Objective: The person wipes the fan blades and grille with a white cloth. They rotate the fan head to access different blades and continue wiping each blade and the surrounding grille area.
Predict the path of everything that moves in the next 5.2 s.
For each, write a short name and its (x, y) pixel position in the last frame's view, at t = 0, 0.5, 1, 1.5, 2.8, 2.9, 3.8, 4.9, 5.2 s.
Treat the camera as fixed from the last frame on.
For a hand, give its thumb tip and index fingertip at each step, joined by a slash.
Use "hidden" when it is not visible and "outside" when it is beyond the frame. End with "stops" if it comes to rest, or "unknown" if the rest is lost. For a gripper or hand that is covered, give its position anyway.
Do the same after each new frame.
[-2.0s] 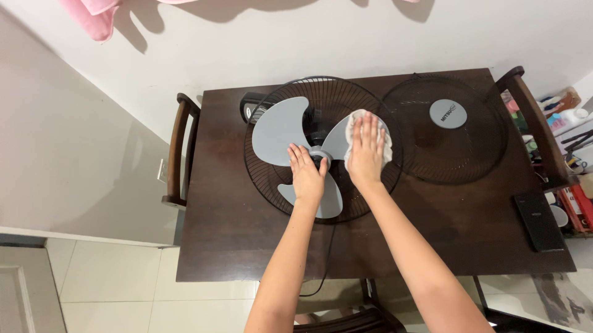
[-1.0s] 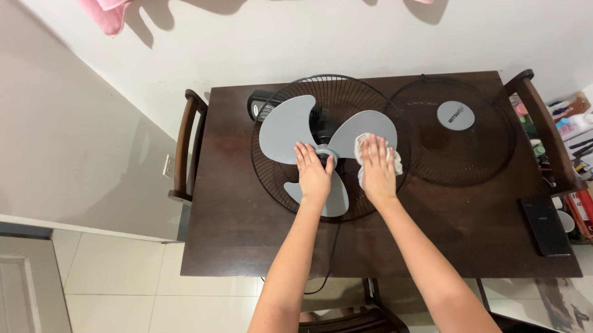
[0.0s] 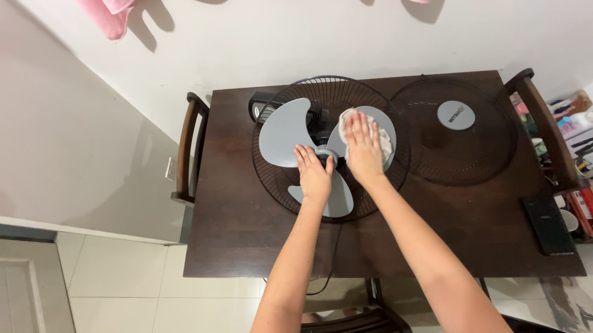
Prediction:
white cloth: (364, 135) (365, 156) (383, 143) (382, 132) (375, 121) (371, 115) (363, 152) (353, 145) (372, 142)
left hand: (331, 157)/(305, 147) (331, 157)/(305, 146) (330, 158)/(304, 147) (333, 163)/(306, 147) (300, 146)/(288, 119) (319, 150)/(303, 122) (334, 162)/(318, 138) stops
right hand: (353, 145)/(350, 117) (358, 167)/(347, 143) (376, 148)/(375, 121) (375, 143)/(370, 115) (376, 129)/(365, 102) (371, 123)/(361, 96) (361, 165)/(341, 148) (352, 160)/(332, 139) (374, 153)/(357, 125)

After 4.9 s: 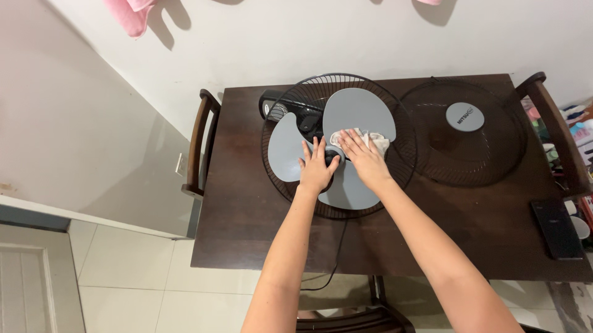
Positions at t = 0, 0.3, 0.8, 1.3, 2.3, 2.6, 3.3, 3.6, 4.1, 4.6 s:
white cloth: (360, 144) (380, 142) (386, 142) (363, 145) (367, 152) (386, 147) (369, 95) (361, 126) (375, 116) (355, 129)
right hand: (359, 159)/(340, 138) (381, 154)/(366, 125) (381, 154)/(384, 123) (361, 156)/(348, 133) (370, 167)/(349, 146) (391, 159)/(377, 134) (366, 106)/(358, 81) (346, 144)/(348, 111) (367, 127)/(365, 98) (343, 142)/(331, 120)

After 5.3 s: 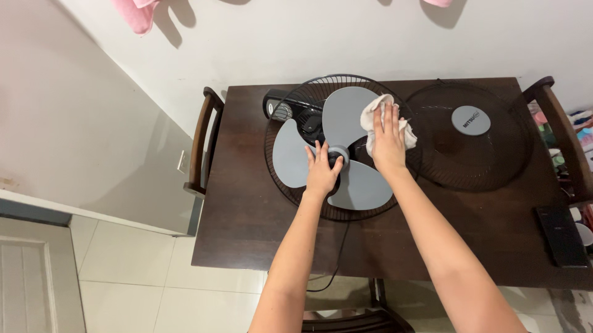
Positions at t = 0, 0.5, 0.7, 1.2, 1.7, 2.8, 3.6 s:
white cloth: (386, 125) (382, 132) (371, 137) (382, 130) (389, 126) (374, 101) (387, 104)
left hand: (342, 159)/(325, 142) (342, 156)/(324, 142) (342, 157)/(324, 142) (342, 157)/(325, 142) (344, 157)/(331, 130) (342, 156)/(337, 132) (341, 153)/(329, 134)
right hand: (379, 136)/(379, 108) (378, 148)/(368, 118) (371, 153)/(350, 129) (379, 144)/(366, 117) (395, 139)/(385, 114) (371, 112)/(360, 87) (394, 110)/(384, 88)

